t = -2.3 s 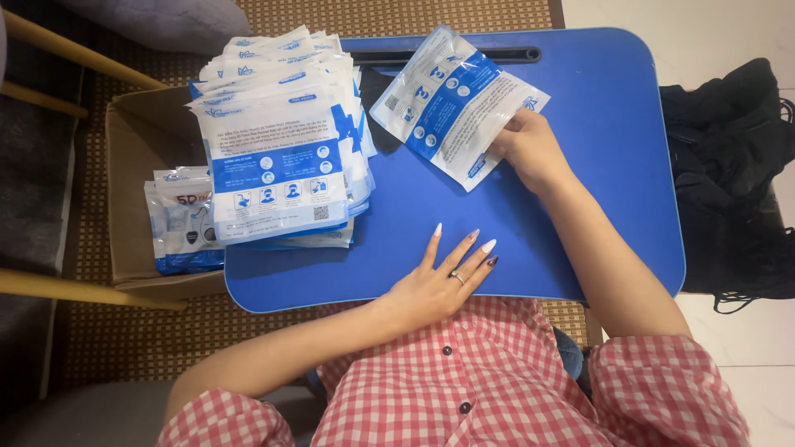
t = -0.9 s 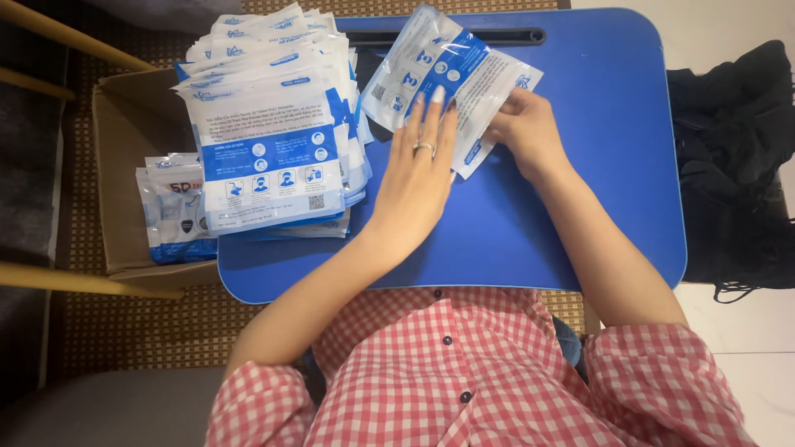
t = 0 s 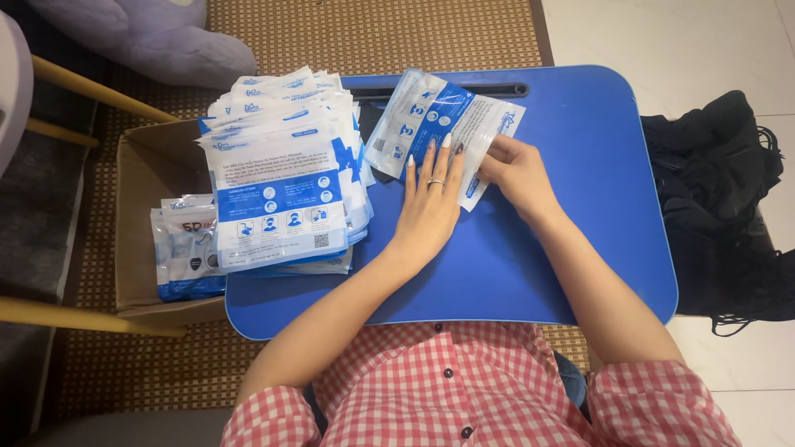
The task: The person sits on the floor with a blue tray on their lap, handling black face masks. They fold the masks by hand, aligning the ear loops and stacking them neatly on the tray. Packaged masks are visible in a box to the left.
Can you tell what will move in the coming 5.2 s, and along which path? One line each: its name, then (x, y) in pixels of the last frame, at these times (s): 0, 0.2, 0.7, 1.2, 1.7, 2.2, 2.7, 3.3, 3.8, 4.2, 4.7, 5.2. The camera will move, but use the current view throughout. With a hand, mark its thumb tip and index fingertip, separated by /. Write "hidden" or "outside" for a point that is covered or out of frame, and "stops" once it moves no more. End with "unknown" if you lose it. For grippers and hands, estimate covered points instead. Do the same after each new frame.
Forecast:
white and blue mask package: (445, 137) (444, 136) (439, 138) (453, 104) (443, 140) (323, 100) (123, 230) (208, 219) stops
small bunch of black masks: hidden hidden hidden hidden hidden hidden hidden hidden hidden (671, 387) (671, 387) (645, 359)
left hand: (450, 196)/(462, 152) (450, 198)/(461, 153) (450, 195)/(459, 151) (417, 137)/(427, 97) (401, 111)/(407, 103) (325, 111)/(296, 102) (103, 217)/(78, 214) (338, 148)/(339, 119) (398, 164)/(408, 145) (400, 162)/(411, 144) (405, 165)/(417, 147) (405, 168)/(421, 153)
right hand: (460, 153)/(466, 134) (464, 155)/(471, 138) (476, 161)/(471, 138) (544, 109)/(552, 87) (469, 164)/(464, 162) (504, 129)/(477, 126) (530, 111)/(499, 117) (755, 102)/(766, 84) (793, 187)/outside (774, 351)/(738, 358) (662, 374)/(723, 413) (634, 367)/(661, 374)

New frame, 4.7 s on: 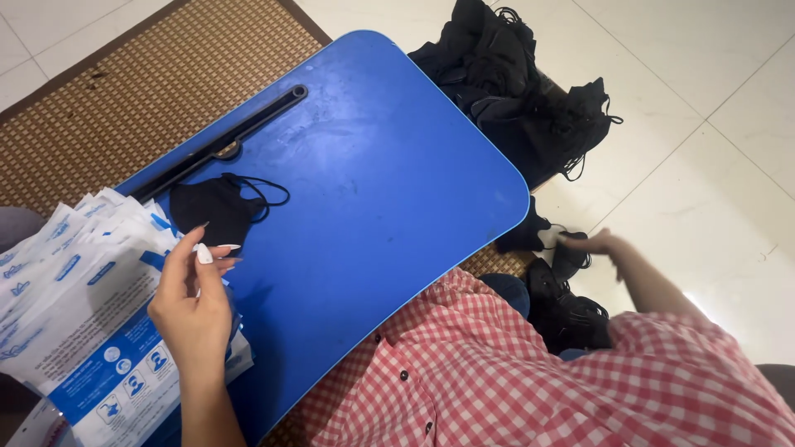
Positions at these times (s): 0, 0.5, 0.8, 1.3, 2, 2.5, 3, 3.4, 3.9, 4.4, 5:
small bunch of black masks: (556, 248) (542, 236) (532, 239) (520, 244) (525, 232) (576, 210) (387, 136) stops
small bunch of black masks: hidden hidden hidden hidden hidden hidden hidden hidden (581, 269) (586, 263) (547, 275)
left hand: (202, 253)/(204, 228) (207, 255)/(213, 229) (206, 255)/(213, 230) (212, 252)/(218, 230) (212, 253)/(220, 232) (205, 254)/(212, 236) (202, 260)/(210, 238) (197, 256)/(204, 235) (205, 247)/(213, 228) stops
right hand: (557, 239)/(611, 234) (544, 244)/(564, 234) (521, 258)/(552, 232) (518, 269)/(525, 249) (509, 209)/(537, 186) (561, 224)/(546, 186) (412, 144)/(405, 77) (604, 215)/(601, 224) (588, 217)/(590, 219) (603, 249)/(607, 234) (551, 286)/(551, 259)

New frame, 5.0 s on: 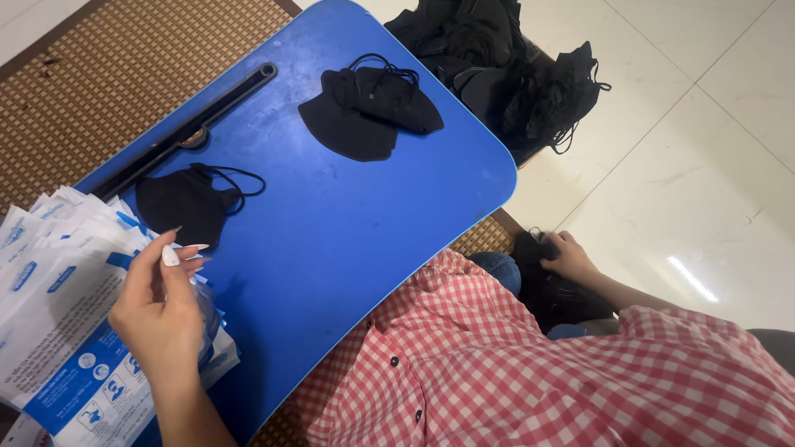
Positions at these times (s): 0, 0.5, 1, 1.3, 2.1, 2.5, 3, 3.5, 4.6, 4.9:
single black face mask: (181, 206) (181, 206) (181, 206) (181, 206) (305, 127) hidden hidden hidden hidden hidden
small bunch of black masks: (366, 112) (366, 112) (366, 112) (366, 112) (329, 131) (335, 137) stops
small bunch of black masks: (537, 252) (634, 109) (362, 113) (340, 93) (342, 113) (366, 109) stops
black face mask with ear loops: hidden hidden hidden hidden hidden hidden (419, 24) (400, 5) (345, 102) (345, 102)
thick stack of black masks: (562, 92) (562, 92) (562, 92) (562, 92) (562, 92) (562, 92) (562, 92) (562, 92) (543, 85) (543, 81)
left hand: (167, 253)/(175, 233) (166, 251)/(174, 232) (167, 260)/(169, 234) (133, 265)/(124, 234) (149, 265)/(154, 239) (150, 263)/(156, 239) (157, 263)/(166, 240) (158, 265)/(168, 242) (173, 260)/(179, 236) (175, 259)/(181, 236)
right hand: (541, 263)/(541, 236) (651, 121)/(654, 102) (379, 146)/(357, 100) (227, 151)/(203, 112) (327, 161)/(329, 69) outside (419, 43)/outside (417, 6)/outside (491, 124)/(577, 68) (505, 117)/(560, 70)

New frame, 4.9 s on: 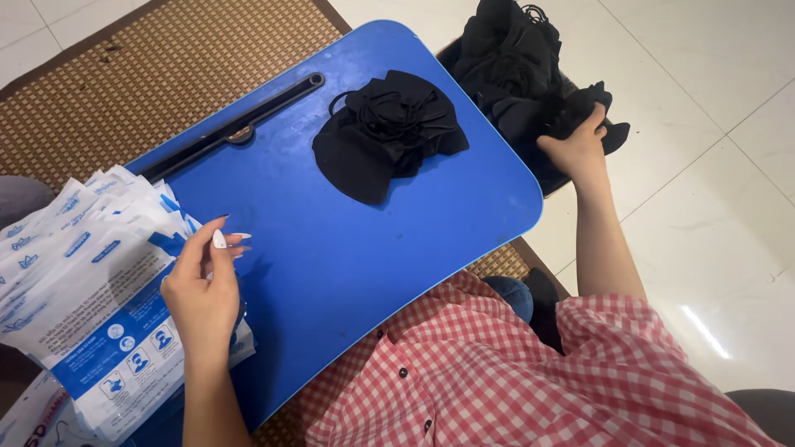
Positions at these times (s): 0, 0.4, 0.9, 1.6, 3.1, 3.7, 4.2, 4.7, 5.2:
thick stack of black masks: (579, 114) (578, 113) (663, 57) (287, 113) outside outside (28, 263) (65, 295) (164, 280)
left hand: (218, 240)/(225, 219) (218, 241)/(226, 218) (216, 240)/(227, 221) (210, 243)/(221, 225) (197, 220)/(200, 196) (187, 206)/(187, 228) (187, 210)/(185, 200) (170, 224)/(176, 208) (258, 231)/(270, 225)
right hand: (536, 144)/(596, 106) (552, 137)/(603, 106) (668, 73)/(708, 25) (372, 180)/(333, 112) (289, 57)/(334, 67) (228, 173)/(208, 117) (241, 129)/(242, 75) (294, 112)/(298, 109) (280, 238)/(261, 199)

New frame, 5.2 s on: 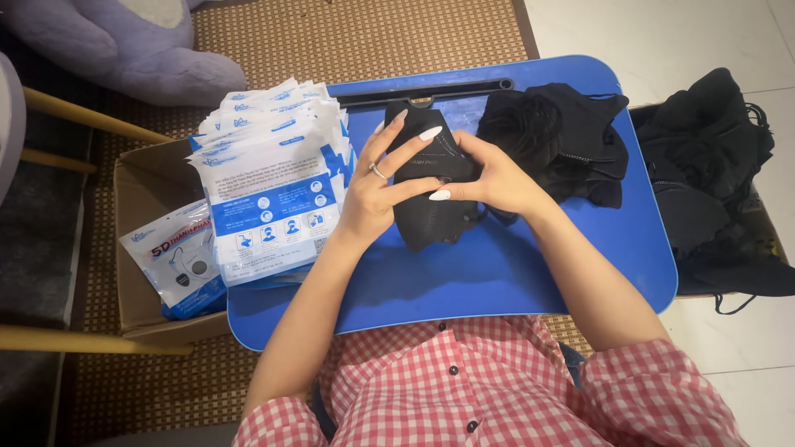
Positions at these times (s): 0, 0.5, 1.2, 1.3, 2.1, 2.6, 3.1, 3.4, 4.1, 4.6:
thick stack of black masks: (429, 174) (437, 159) (429, 141) (431, 141) (420, 153) (425, 165) (406, 150) (403, 138) (403, 128) (403, 130)
left hand: (431, 181)/(441, 182) (411, 152)/(392, 107) (414, 156)/(404, 152) (416, 157)/(408, 146) (412, 154)/(408, 136) (425, 173)/(420, 148) (388, 139)/(382, 125) (393, 137)/(387, 114) stops
right hand: (435, 196)/(436, 158) (439, 184)/(441, 154) (442, 155)/(456, 122) (442, 152)/(460, 126) (462, 134)/(445, 124) (437, 164)/(440, 145) (461, 127)/(462, 109) (402, 190)/(411, 132) (440, 160)/(431, 114) (424, 164)/(426, 115)

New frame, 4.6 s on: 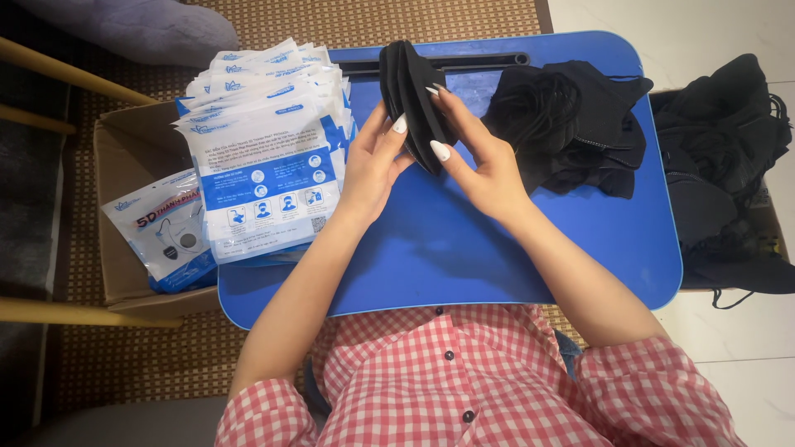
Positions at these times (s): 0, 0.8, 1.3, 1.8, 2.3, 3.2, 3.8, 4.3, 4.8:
thick stack of black masks: (415, 107) (422, 104) (424, 106) (422, 104) (425, 103) (423, 101) (426, 100) (430, 97) (431, 94)
left hand: (407, 119)/(400, 84) (414, 121)/(404, 82) (399, 119)/(401, 94) (413, 123)/(417, 90) (410, 124)/(414, 92) (416, 127)/(410, 87) (417, 130)/(408, 89) (413, 125)/(410, 88) (413, 126)/(415, 93)
right hand: (437, 145)/(443, 90) (419, 164)/(440, 98) (500, 129)/(501, 70) (434, 151)/(440, 98) (474, 129)/(471, 81) (455, 142)/(447, 94) (426, 162)/(440, 99) (475, 131)/(476, 79) (432, 154)/(452, 92)

